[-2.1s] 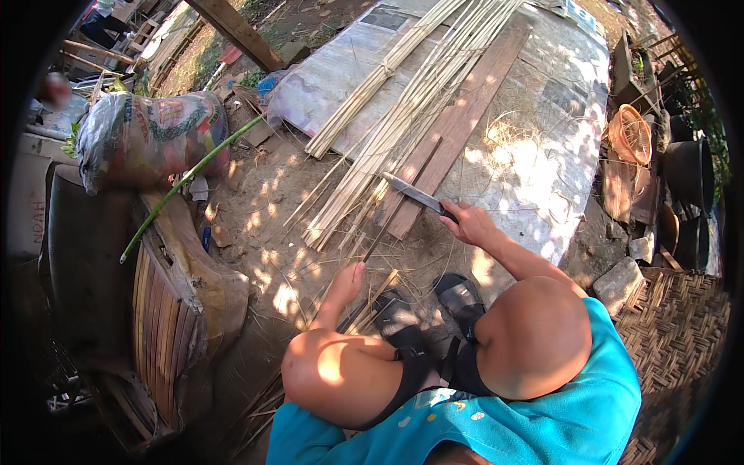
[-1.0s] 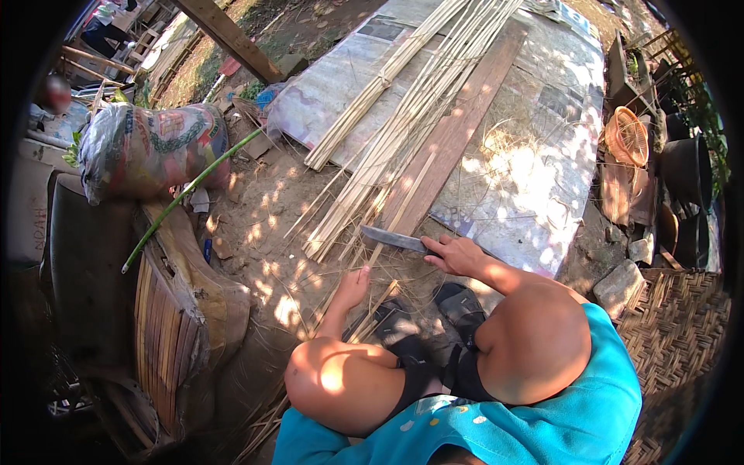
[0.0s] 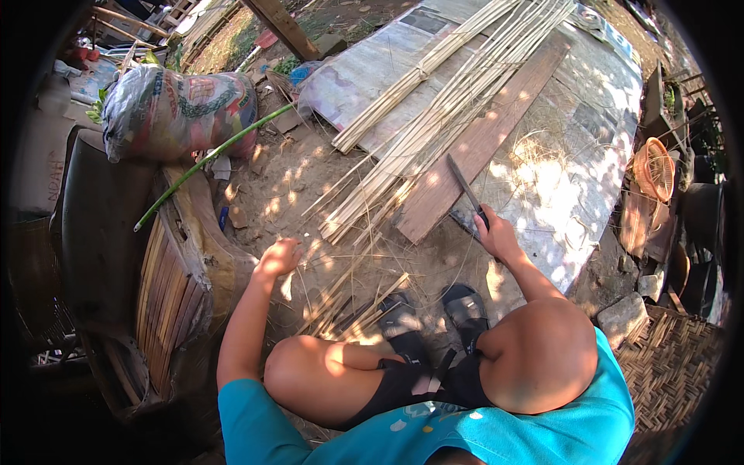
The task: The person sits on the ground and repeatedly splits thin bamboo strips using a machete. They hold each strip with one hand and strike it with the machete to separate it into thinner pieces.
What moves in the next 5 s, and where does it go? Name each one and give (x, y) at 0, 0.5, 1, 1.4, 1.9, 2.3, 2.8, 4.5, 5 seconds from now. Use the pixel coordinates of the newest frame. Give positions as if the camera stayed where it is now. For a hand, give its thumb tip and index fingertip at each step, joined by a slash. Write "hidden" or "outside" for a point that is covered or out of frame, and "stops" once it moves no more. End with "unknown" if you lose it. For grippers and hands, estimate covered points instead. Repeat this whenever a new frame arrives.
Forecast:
machete: (468, 193) (472, 201) (468, 201) (435, 227) (436, 273) (470, 209) (422, 237) (474, 212) (501, 154)
thin bamboo strip: hidden (444, 104) (433, 89) (446, 85) (482, 138) (478, 138) (482, 138) (473, 156) (487, 145)
left hand: (302, 254)/(299, 246) (346, 206)/(346, 199) (310, 175)/(303, 170) (327, 163)/(322, 164) (456, 173)/(445, 169) (473, 147)/(467, 143) (482, 146)/(475, 145) (431, 179)/(418, 176) (382, 267)/(382, 275)
right hand: (477, 218)/(482, 206) (479, 229)/(486, 214) (475, 229)/(482, 214) (446, 262)/(453, 241) (441, 290)/(438, 292) (468, 229)/(465, 230) (454, 263)/(451, 265) (473, 237)/(480, 221) (507, 179)/(514, 173)

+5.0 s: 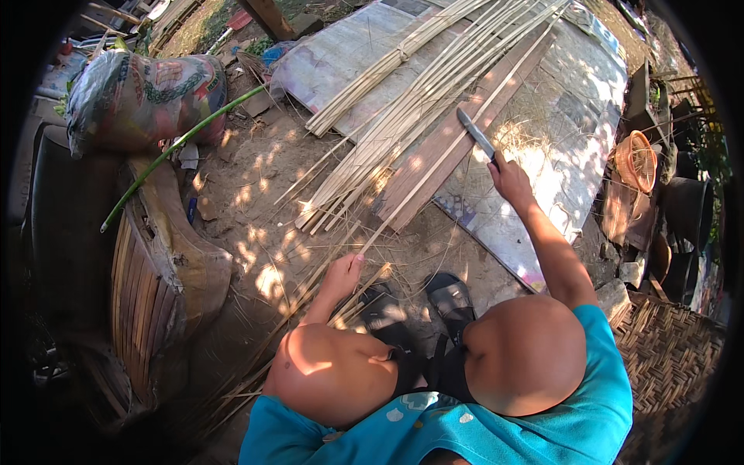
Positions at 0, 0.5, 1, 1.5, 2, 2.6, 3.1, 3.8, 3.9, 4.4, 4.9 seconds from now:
machete: (481, 139) (495, 137) (407, 224) (403, 214) (491, 146) (456, 164) (418, 194) (518, 136) (441, 177) (409, 211) (391, 239)
thin bamboo strip: (467, 130) (472, 116) (459, 123) (429, 154) (455, 151) (438, 163) (433, 149) (444, 157) (441, 159) (437, 157) (421, 173)
left hand: (360, 258)/(360, 266) (361, 251)/(355, 263) (359, 257)/(352, 265) (309, 301)/(307, 307) (343, 267)/(332, 273) (342, 270)/(334, 270) (335, 270)/(332, 280) (338, 269)/(332, 276) (346, 258)/(341, 267) (361, 251)/(353, 252) (337, 259)/(337, 276)
right hand: (488, 165)/(495, 159) (499, 160)/(505, 154) (439, 225)/(441, 209) (448, 191)/(451, 180) (495, 170)/(501, 166) (465, 189)/(470, 179) (458, 186)/(462, 178) (516, 152)/(521, 151) (456, 201)/(460, 192) (428, 235)/(430, 220) (449, 203)/(453, 189)

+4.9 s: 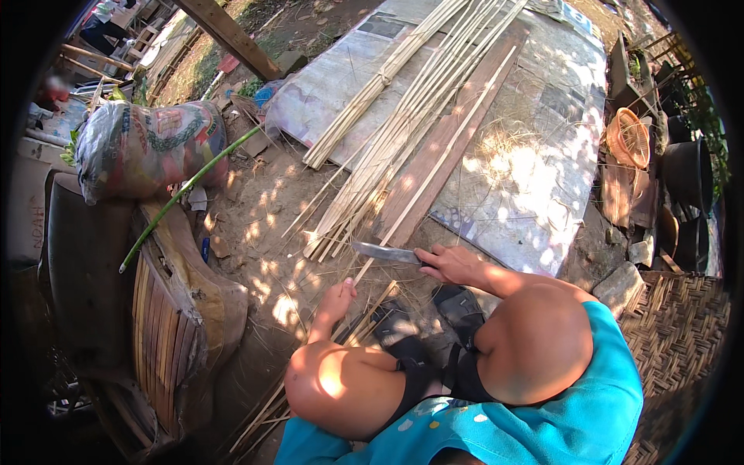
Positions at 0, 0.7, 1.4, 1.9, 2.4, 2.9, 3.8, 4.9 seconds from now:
machete: (398, 256) (416, 220) (461, 158) (484, 149) (447, 184) (407, 240) (403, 252) (469, 176)
thin bamboo strip: (421, 189) (407, 212) (391, 230) (390, 242) (369, 259) (369, 262) (366, 272) (310, 333)
left hand: (349, 280)/(352, 296) (366, 280)/(361, 284) (352, 294)/(350, 305) (359, 292)/(353, 300) (324, 310)/(326, 330) (349, 292)/(349, 305) (362, 277)/(361, 286) (289, 346)/(285, 338)
right hand: (449, 214)/(452, 201) (435, 239)/(436, 224) (471, 179)/(477, 172) (491, 170)/(497, 168) (460, 205)/(461, 192) (438, 232)/(437, 219) (429, 267)/(426, 251) (475, 195)/(479, 187)

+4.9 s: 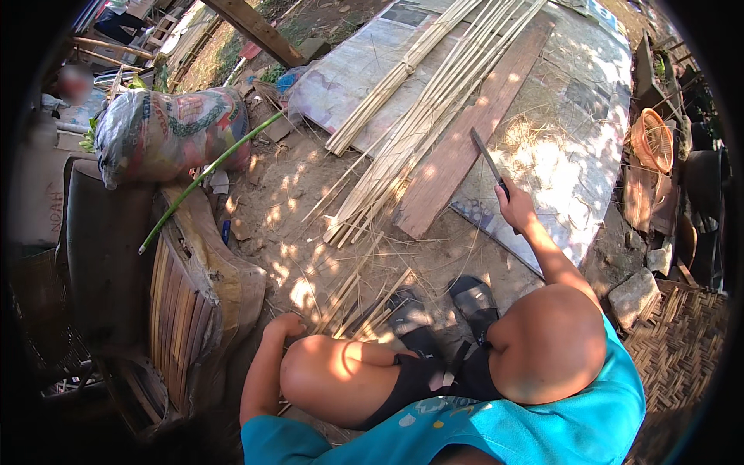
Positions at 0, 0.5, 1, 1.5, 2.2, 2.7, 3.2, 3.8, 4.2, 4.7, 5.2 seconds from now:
machete: (493, 169) (486, 180) (485, 183) (439, 236) (412, 246) (476, 195) (405, 276) (434, 211) (437, 206) (435, 213) (410, 274)
thin bamboo strip: hidden (430, 108) (390, 56) (424, 77) (481, 127) (479, 138) (475, 138) (480, 141) (477, 140) stops
left hand: (304, 328)/(300, 320) (348, 203)/(347, 201) (302, 158)/(291, 155) (321, 155)/(317, 161) (478, 134)/(466, 137) (480, 135)/(474, 132) (477, 135)/(472, 129) (485, 136)/(481, 137) (483, 128)/(480, 134) (486, 128)/(480, 139) (485, 133)/(480, 142)
right hand: (498, 188)/(503, 181) (494, 205)/(499, 194) (487, 211)/(497, 197) (452, 263)/(455, 241) (443, 282)/(437, 280) (476, 207)/(476, 209) (439, 291)/(436, 290) (453, 241)/(448, 240) (447, 246)/(444, 246) (439, 246)/(449, 225) (438, 292)/(435, 285)

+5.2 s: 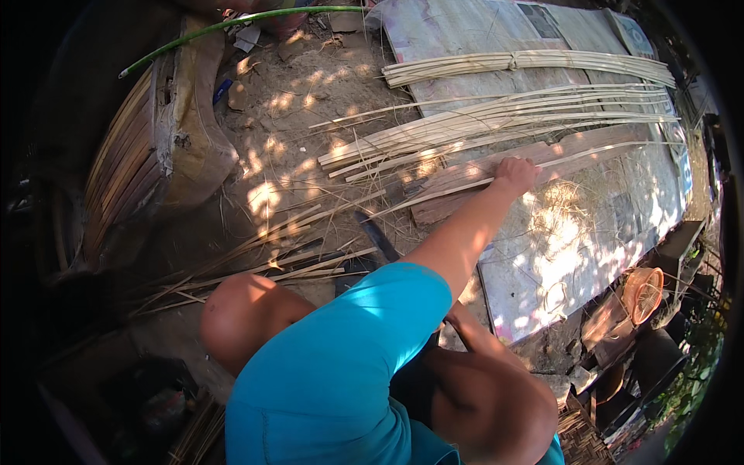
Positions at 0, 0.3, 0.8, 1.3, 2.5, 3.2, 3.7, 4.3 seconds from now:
machete: (388, 250) (476, 227) (452, 210) (581, 215) (503, 194) (400, 233) (436, 211) (534, 191)
thin bamboo strip: (529, 169) (525, 173) (535, 175) (534, 183) (495, 176) (515, 175) (508, 167) (484, 177)
left hand: (542, 174)/(528, 175) (504, 168)/(490, 157) (373, 219)/(367, 224) (360, 225)/(350, 221) (300, 243)/(289, 253) (378, 223)/(369, 222) (356, 229)/(343, 229) (321, 232)/(313, 241)
right hand: (406, 286)/(405, 275) (460, 246)/(461, 246) (457, 242)/(470, 227) (568, 228)/(572, 232) (498, 222)/(507, 217) (478, 228)/(488, 220) (445, 242)/(453, 223) (530, 215)/(539, 213)

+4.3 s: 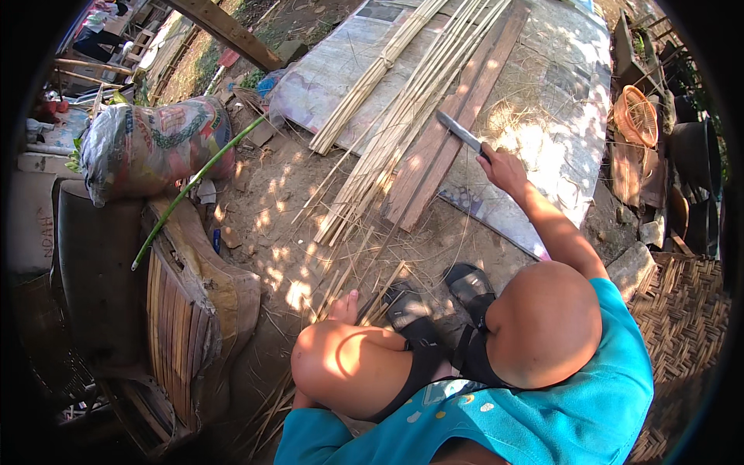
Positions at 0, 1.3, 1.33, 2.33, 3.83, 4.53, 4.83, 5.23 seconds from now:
machete: (467, 138) (473, 137) (462, 146) (472, 134) (439, 167) (432, 184) (437, 175) (485, 123)
thin bamboo strip: (432, 163) (439, 155) (437, 149) (425, 181) (424, 176) (409, 198) (414, 193) (431, 181)
left hand: (352, 292)/(352, 304) (357, 286)/(353, 295) (361, 280)/(357, 288) (351, 295)/(350, 302) (375, 260)/(369, 265) (365, 275)/(364, 286) stops
right hand: (480, 157)/(486, 148) (488, 150)/(493, 145) (478, 167)/(482, 160) (482, 159)/(487, 153) (462, 194)/(463, 182) (462, 185)/(466, 176) (455, 192)/(458, 179) (491, 148)/(498, 142)

